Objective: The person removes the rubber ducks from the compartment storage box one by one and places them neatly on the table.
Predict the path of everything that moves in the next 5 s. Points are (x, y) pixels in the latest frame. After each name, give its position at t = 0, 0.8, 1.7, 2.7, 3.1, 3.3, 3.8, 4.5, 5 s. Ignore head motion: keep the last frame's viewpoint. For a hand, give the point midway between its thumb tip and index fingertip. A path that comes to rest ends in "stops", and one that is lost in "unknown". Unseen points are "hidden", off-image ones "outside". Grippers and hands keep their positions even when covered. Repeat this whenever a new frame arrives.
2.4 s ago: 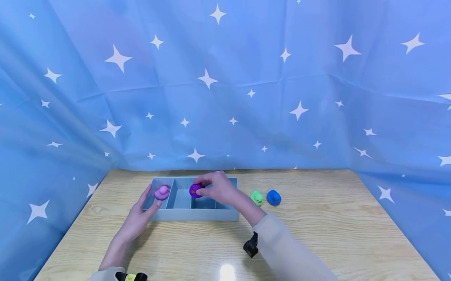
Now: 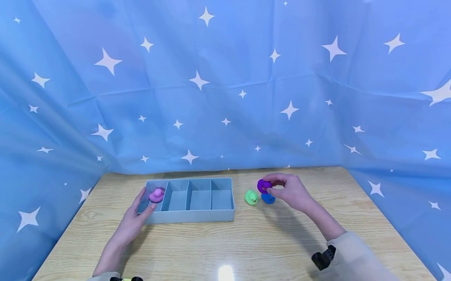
purple rubber duck: (264, 186) (282, 188) (288, 198) stops
right hand: (271, 186) (289, 188) (295, 199) (295, 198) (295, 198) (295, 198) (295, 190) (272, 181) (246, 185)

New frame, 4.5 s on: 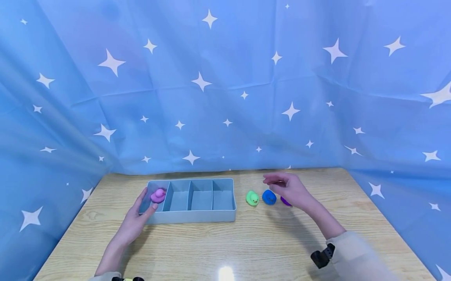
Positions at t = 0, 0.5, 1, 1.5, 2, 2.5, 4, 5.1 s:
right hand: (273, 182) (247, 185) (224, 187) (210, 190) (197, 191) (189, 191) (172, 198) (161, 188)

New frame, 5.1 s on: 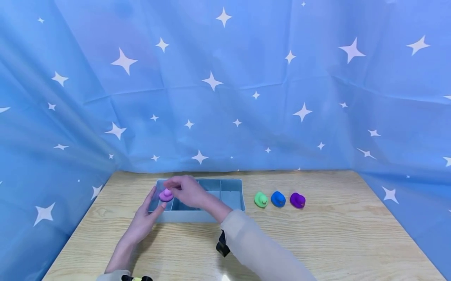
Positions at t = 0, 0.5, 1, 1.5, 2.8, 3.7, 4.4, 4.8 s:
pink rubber duck: (166, 195) (166, 195) (166, 196) (166, 195) (165, 195) (163, 199) (161, 203) (161, 203)
right hand: (170, 188) (169, 186) (167, 186) (167, 188) (167, 188) (168, 195) (163, 202) (164, 203)

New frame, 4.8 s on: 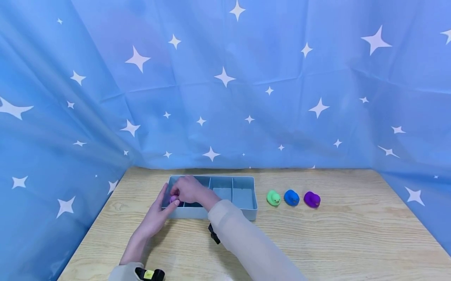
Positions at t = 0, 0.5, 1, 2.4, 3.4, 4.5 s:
pink rubber duck: (173, 200) (173, 198) (173, 190) (210, 180) (251, 180) (288, 181)
right hand: (176, 200) (176, 197) (176, 189) (214, 179) (257, 179) (295, 181)

